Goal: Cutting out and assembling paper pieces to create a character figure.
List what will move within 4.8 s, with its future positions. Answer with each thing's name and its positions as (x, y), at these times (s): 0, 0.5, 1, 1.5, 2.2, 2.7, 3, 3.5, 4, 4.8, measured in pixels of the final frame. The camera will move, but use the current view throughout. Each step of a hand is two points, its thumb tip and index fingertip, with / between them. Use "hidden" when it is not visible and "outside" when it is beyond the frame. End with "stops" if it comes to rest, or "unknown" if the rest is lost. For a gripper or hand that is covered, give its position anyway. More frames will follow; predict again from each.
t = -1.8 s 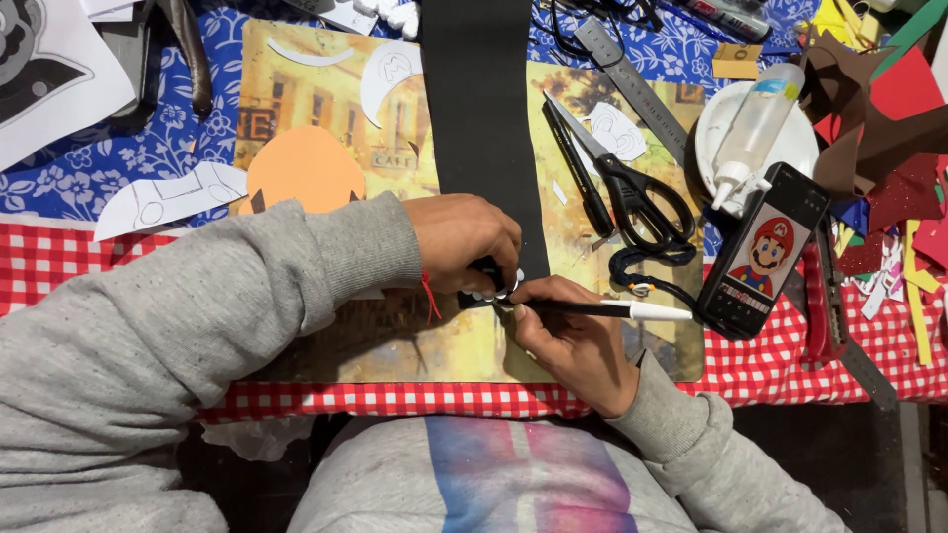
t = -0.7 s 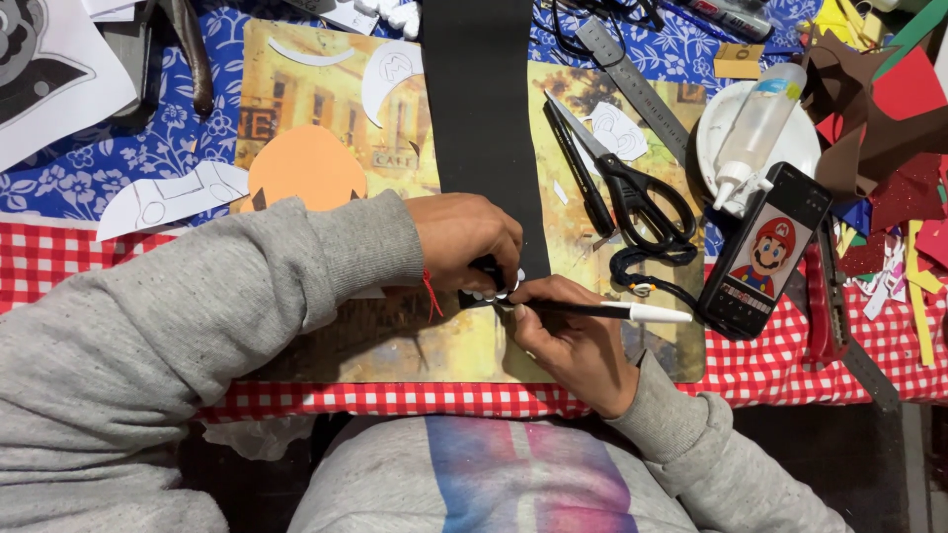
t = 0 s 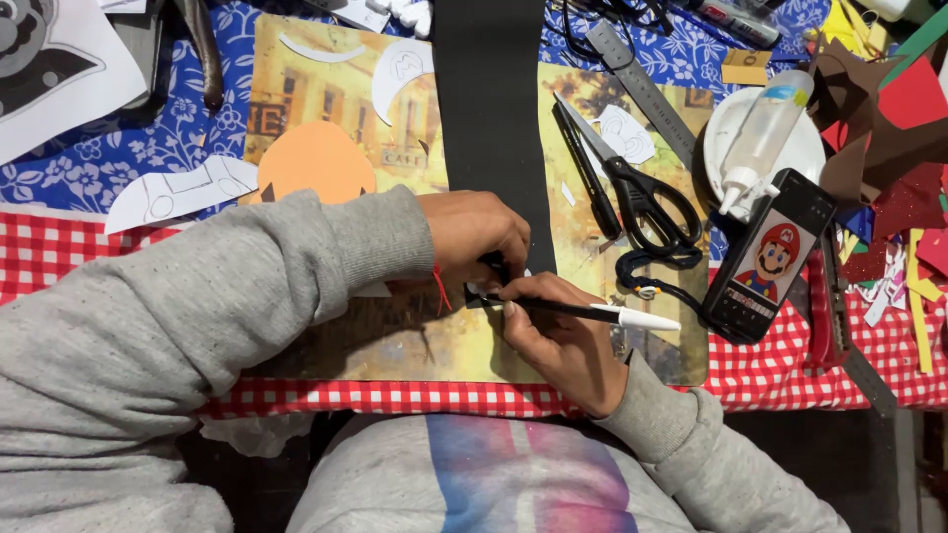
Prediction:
black pen with white cap: (587, 312) (582, 310) (588, 307) (588, 305) (591, 310) (591, 345) (575, 342) (578, 347) (604, 358) (618, 240)
white paper mustache template: (490, 295) (490, 294) (490, 294) (490, 293) (490, 292) (499, 290) (529, 276) (505, 287) (509, 287) (501, 286)
left hand: (480, 285)/(504, 284) (480, 283)/(502, 282) (486, 291)/(506, 286) (486, 291)/(504, 288) (485, 291)/(506, 288) (490, 292)/(511, 285) (491, 294)/(498, 285) (545, 357)/(531, 301) (543, 359)/(521, 309) (556, 367)/(534, 338)
right hand: (509, 312)/(505, 296) (507, 311)/(503, 294) (512, 310)/(509, 297) (517, 307)/(515, 296) (514, 312)/(514, 301) (562, 300)/(560, 277) (548, 306)/(552, 273) (548, 309)/(545, 283) (569, 312)/(564, 283) (530, 257)/(531, 260)

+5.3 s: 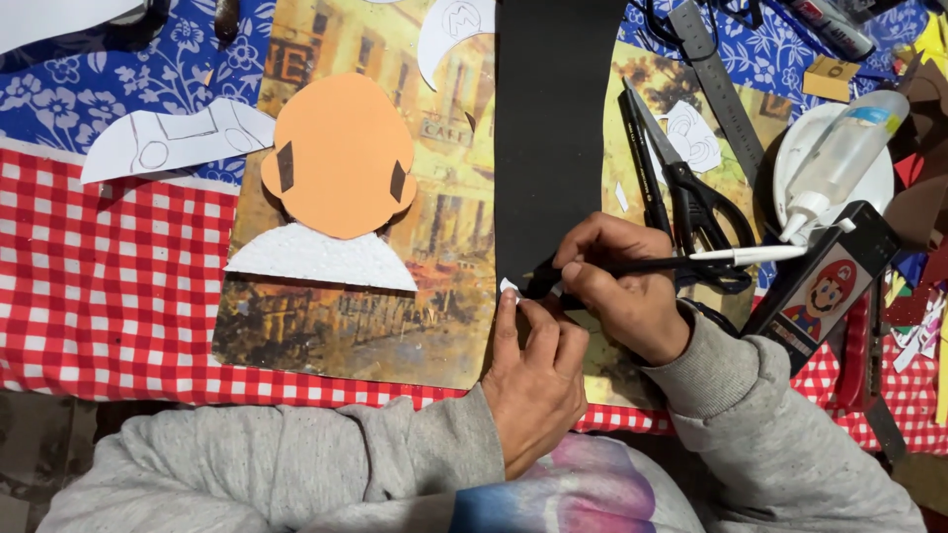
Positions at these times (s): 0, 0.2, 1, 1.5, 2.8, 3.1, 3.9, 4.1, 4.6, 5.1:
black pen with white cap: (667, 264) (653, 270) (628, 258) (630, 257) (662, 284) (649, 258) (624, 254) stops
left hand: (564, 381)/(542, 348) (572, 386)/(547, 356) (574, 386)/(550, 345) (574, 383)/(551, 344) (573, 375)/(545, 339) (558, 383)/(532, 356) (551, 377)/(528, 335) (552, 375)/(522, 336) (548, 383)/(517, 352) (552, 390)/(523, 354)
right hand: (568, 268)/(567, 265) (556, 274)/(555, 274) (536, 275)/(534, 271) (533, 276)/(530, 273) (579, 265)/(571, 240) (555, 274)/(548, 267) (539, 292)/(535, 287) (532, 294)/(529, 286) (528, 278)/(522, 272) (528, 282)/(521, 276)

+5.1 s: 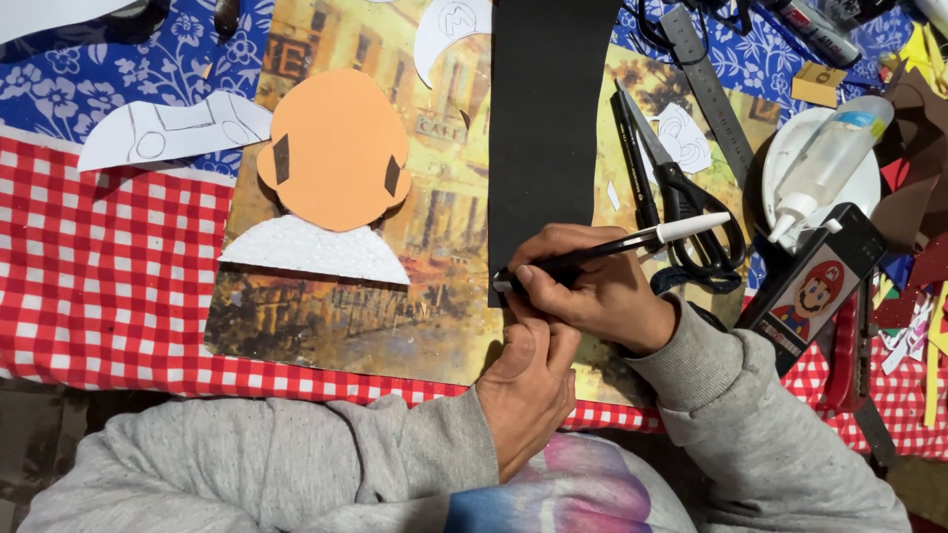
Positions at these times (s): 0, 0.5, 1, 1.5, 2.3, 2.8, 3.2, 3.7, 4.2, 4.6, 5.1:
black pen with white cap: (616, 246) (625, 243) (622, 245) (620, 243) (732, 239) outside (871, 443) (710, 271) (705, 271) (721, 261) (721, 261)
white paper mustache template: (505, 287) (513, 294) (513, 294) (512, 294) (529, 299) (508, 305) (461, 230) (486, 211) stops
left hand: (549, 384)/(520, 348) (541, 377)/(523, 348) (534, 378)/(518, 374) (526, 380)/(514, 379) (567, 384)/(545, 308) (510, 326)/(498, 326) (488, 268)/(494, 244) (508, 258)/(492, 252) (534, 262)/(486, 235) (534, 263)/(493, 244) (528, 282)/(503, 252)
right hand: (527, 276)/(520, 270) (535, 276)/(532, 277) (537, 281)/(529, 282) (534, 280)/(525, 280) (622, 212)/(602, 201) (724, 313)/(718, 279) (701, 363)/(701, 338) (660, 324)/(695, 334) (650, 313)/(680, 316) (617, 295)/(650, 280) (553, 303)/(621, 271)

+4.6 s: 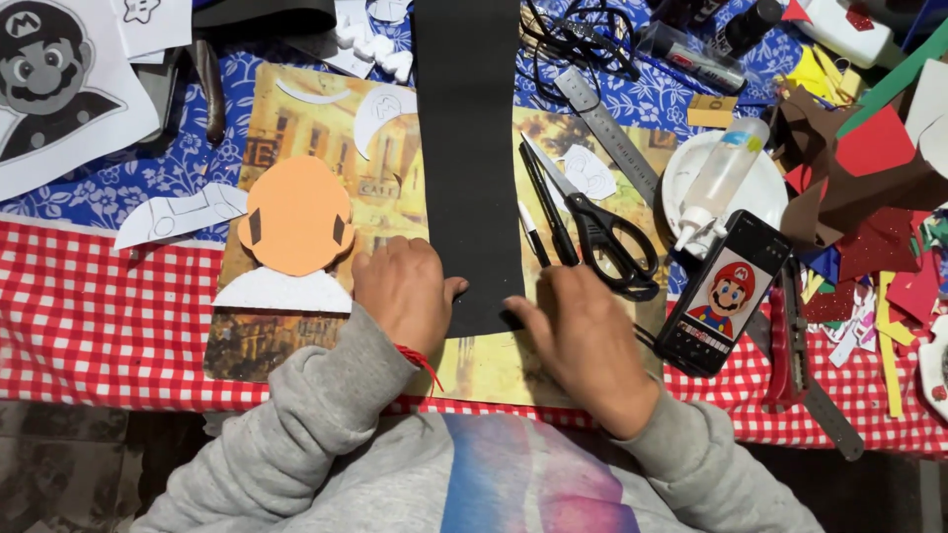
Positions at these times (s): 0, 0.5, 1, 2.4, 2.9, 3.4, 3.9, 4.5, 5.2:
black foam strip: (468, 160) (463, 162) (454, 166) (417, 172) (436, 193) (459, 205) (459, 214) (434, 217) (458, 249)
black-handled scissors: (590, 218) (590, 218) (590, 218) (579, 205) (615, 232) (652, 247) (653, 241) (628, 262) (685, 296)
left hand: (462, 284)/(421, 271) (454, 301)/(427, 276) (393, 272)/(378, 263) (433, 251)/(440, 219) (418, 284)/(433, 195) (488, 278)/(493, 230) (472, 274)/(480, 228) (476, 270)/(481, 240) (512, 283)/(480, 245)
right hand: (513, 300)/(547, 284) (474, 316)/(529, 281) (486, 300)/(521, 260) (590, 232)/(609, 202) (619, 294)/(633, 253) (592, 315)/(596, 261) (566, 286)/(601, 237) (547, 301)/(576, 262) (571, 328)/(630, 271)

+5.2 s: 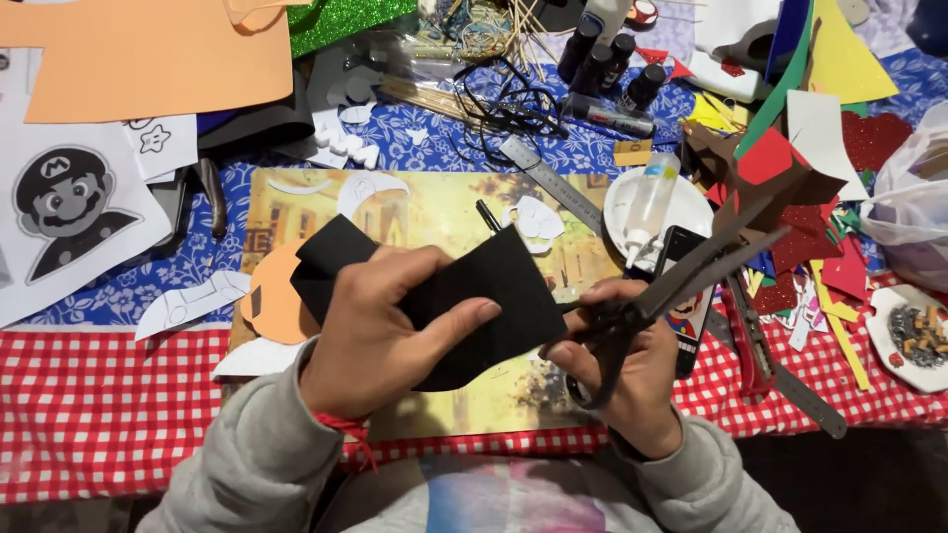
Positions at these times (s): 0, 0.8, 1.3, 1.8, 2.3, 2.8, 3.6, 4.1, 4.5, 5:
black foam strip: (452, 308) (446, 345) (454, 347) (453, 348) (444, 349) (430, 351) (419, 361) (422, 362) (446, 363) (437, 364)
black-handled scissors: (637, 314) (525, 360) (525, 358) (523, 357) (519, 361) (516, 365) (516, 374) (517, 378) (530, 373) (523, 377)
left hand: (490, 317)/(463, 294) (439, 322)/(441, 304) (444, 326)/(438, 314) (442, 326)/(435, 310) (434, 322)/(430, 313) (426, 320)/(425, 309) (422, 318)/(423, 305) (426, 325)/(424, 308) (448, 337)/(445, 318) (434, 329)/(434, 315)
right hand: (549, 352)/(586, 300) (544, 429)/(487, 391) (547, 424)/(480, 380) (538, 421)/(487, 385) (528, 421)/(493, 391) (535, 418)/(492, 401) (527, 428)/(506, 405) (527, 427)/(505, 410) (520, 423)/(501, 413) (525, 433)/(504, 414)

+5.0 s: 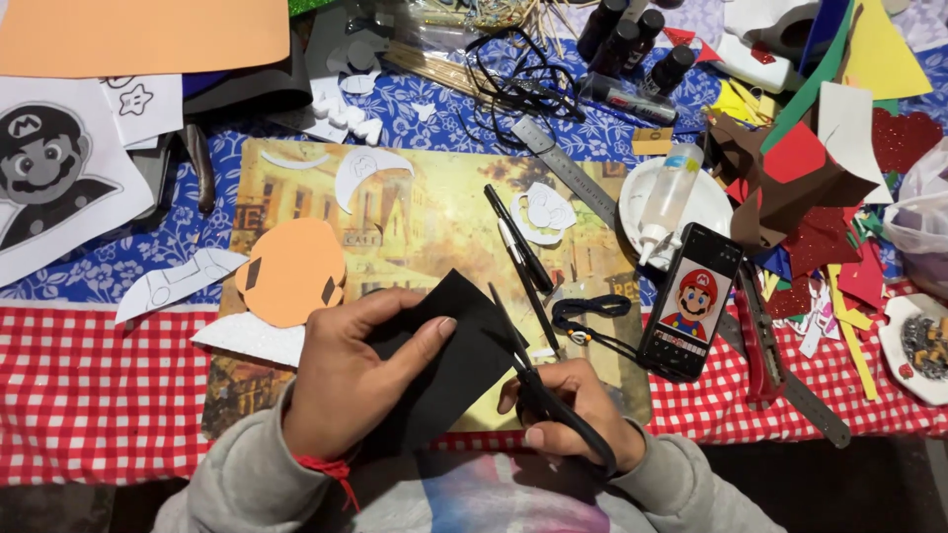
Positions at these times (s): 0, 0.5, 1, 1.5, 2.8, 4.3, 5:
black foam strip: (444, 363) (431, 363) (456, 363) (477, 369) (448, 359) (423, 353) (466, 368)
black-handled scissors: (532, 376) (523, 375) (539, 370) (550, 362) (537, 377) (536, 390) (546, 378)
left hand: (443, 325)/(443, 308) (437, 324)/(432, 303) (460, 335)/(455, 316) (480, 335)/(466, 332) (453, 321)/(453, 306) (445, 326)/(433, 311) (476, 341)/(468, 329)
right hand: (533, 436)/(509, 412) (533, 433)/(514, 407) (531, 432)/(512, 414) (525, 416)/(516, 412) (522, 425)/(514, 410) (535, 442)/(527, 429) (529, 434)/(525, 428)

